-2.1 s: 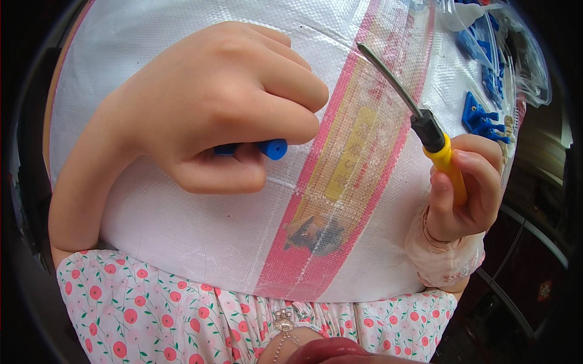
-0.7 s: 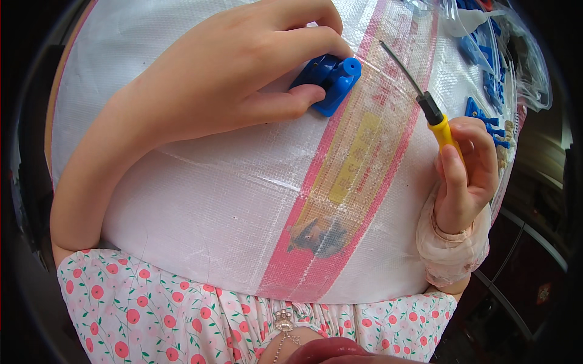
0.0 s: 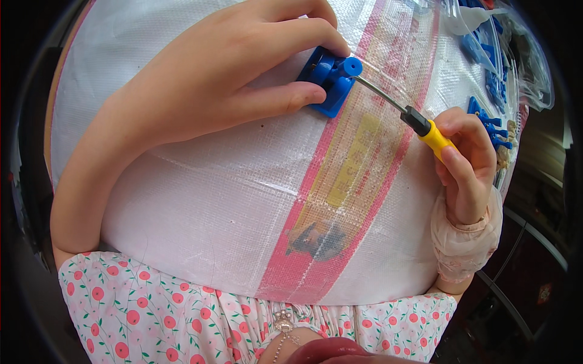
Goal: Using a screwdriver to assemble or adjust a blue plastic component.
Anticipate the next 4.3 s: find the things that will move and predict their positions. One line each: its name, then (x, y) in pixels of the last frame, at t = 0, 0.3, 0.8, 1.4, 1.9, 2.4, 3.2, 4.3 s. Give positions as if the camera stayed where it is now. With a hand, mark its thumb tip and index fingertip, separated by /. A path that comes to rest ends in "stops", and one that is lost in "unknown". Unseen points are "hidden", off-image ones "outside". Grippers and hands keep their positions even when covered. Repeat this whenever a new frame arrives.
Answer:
yellow-handled screwdriver: (418, 123) (417, 133) (412, 132) (410, 138) (410, 134) (412, 133) (414, 132) (421, 152)
blue plastic component with single post: (330, 81) (330, 81) (323, 81) (325, 79) (324, 84) (327, 87) (327, 87) (317, 101)
left hand: (309, 107)/(340, 56) (311, 110)/(342, 57) (308, 108)/(338, 59) (298, 108)/(333, 48) (308, 113)/(334, 57) (307, 122)/(334, 72) (303, 119)/(329, 71) (292, 114)/(316, 88)
right hand: (442, 152)/(441, 131) (443, 157)/(445, 144) (441, 157)/(443, 146) (440, 160)/(442, 150) (440, 159)/(441, 148) (443, 156)/(443, 144) (443, 159)/(442, 142) (439, 196)/(452, 186)

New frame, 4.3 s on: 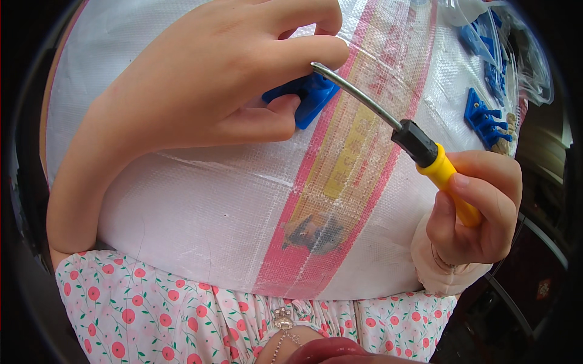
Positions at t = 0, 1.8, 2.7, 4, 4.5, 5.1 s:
yellow-handled screwdriver: (418, 146) (395, 129) (359, 122) stops
blue plastic component with single post: (307, 95) (293, 74) (262, 62) (266, 61) (261, 61) (258, 59)
left hand: (282, 110)/(305, 82) (279, 98)/(292, 51) (221, 80)/(263, 44) (231, 77)/(275, 45) (221, 78)/(258, 43) (216, 78)/(255, 43)
right hand: (437, 191)/(451, 181) (413, 162)/(424, 148) (384, 168)/(384, 164) (384, 165)/(389, 161) (384, 168)/(385, 160) (382, 167)/(384, 160)

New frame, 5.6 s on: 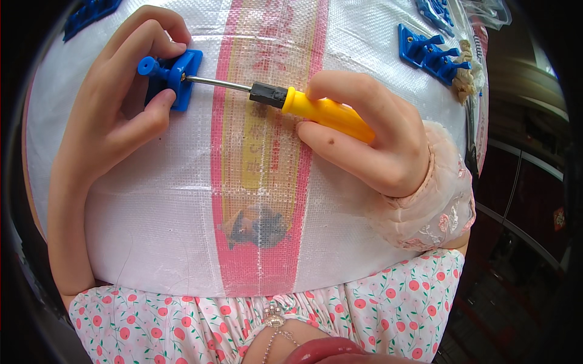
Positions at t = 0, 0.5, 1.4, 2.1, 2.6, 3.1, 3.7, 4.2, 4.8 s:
yellow-handled screwdriver: (271, 96) (270, 99) (263, 108) (269, 103) (295, 94) (308, 91) (305, 89) (301, 87) (307, 86)
blue plastic component with single post: (170, 77) (171, 76) (170, 77) (173, 76) (189, 73) stops
left hand: (143, 107)/(163, 66) (143, 107)/(163, 65) (148, 101)/(170, 57) (147, 103)/(173, 59) (167, 100)/(178, 63) (208, 105)/(196, 61) (189, 103)/(187, 64) (197, 103)/(198, 58) (206, 107)/(207, 58)
right hand: (315, 133)/(309, 126) (323, 125)/(313, 132) (310, 131)/(298, 144) (318, 133)/(302, 138) (325, 131)/(315, 120) (335, 129)/(322, 116) (332, 131)/(319, 118) (336, 119)/(324, 98) (336, 116)/(333, 94)

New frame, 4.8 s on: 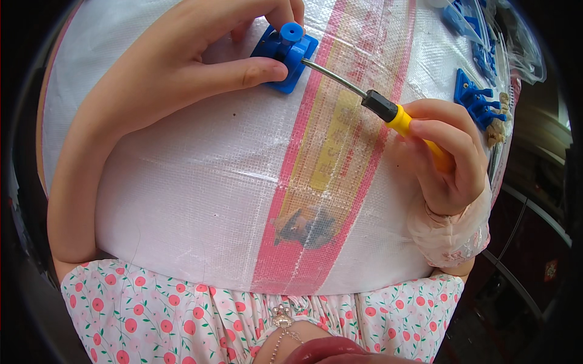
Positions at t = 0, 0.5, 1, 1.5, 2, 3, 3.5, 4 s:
yellow-handled screwdriver: (383, 106) (386, 113) (384, 116) (379, 113) (406, 88) (395, 106) (389, 110) (385, 112)
left hand: (293, 98)/(302, 49) (283, 92)/(290, 49) (283, 94)/(289, 48) (292, 98)/(300, 47) (276, 92)/(284, 46) (276, 89)/(284, 46) (276, 106)/(293, 57) (275, 102)/(291, 51)
right hand: (398, 139)/(408, 122) (398, 143)/(416, 137) (393, 149)/(413, 145) (397, 147)/(406, 138) (434, 115)/(435, 102) (405, 129)/(419, 111) (399, 137)/(414, 115) (394, 137)/(403, 121)

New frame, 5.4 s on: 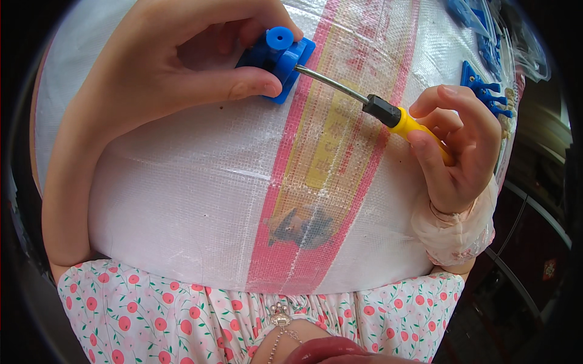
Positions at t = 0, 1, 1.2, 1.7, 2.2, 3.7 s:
left hand: (269, 104)/(282, 50) (263, 107)/(277, 51) (263, 107)/(276, 50) (257, 100)/(271, 44) unknown
right hand: (408, 136)/(434, 91) (400, 141)/(415, 108) (396, 139)/(407, 121) (389, 141)/(394, 129) (390, 139)/(379, 136) (388, 140)/(389, 122)

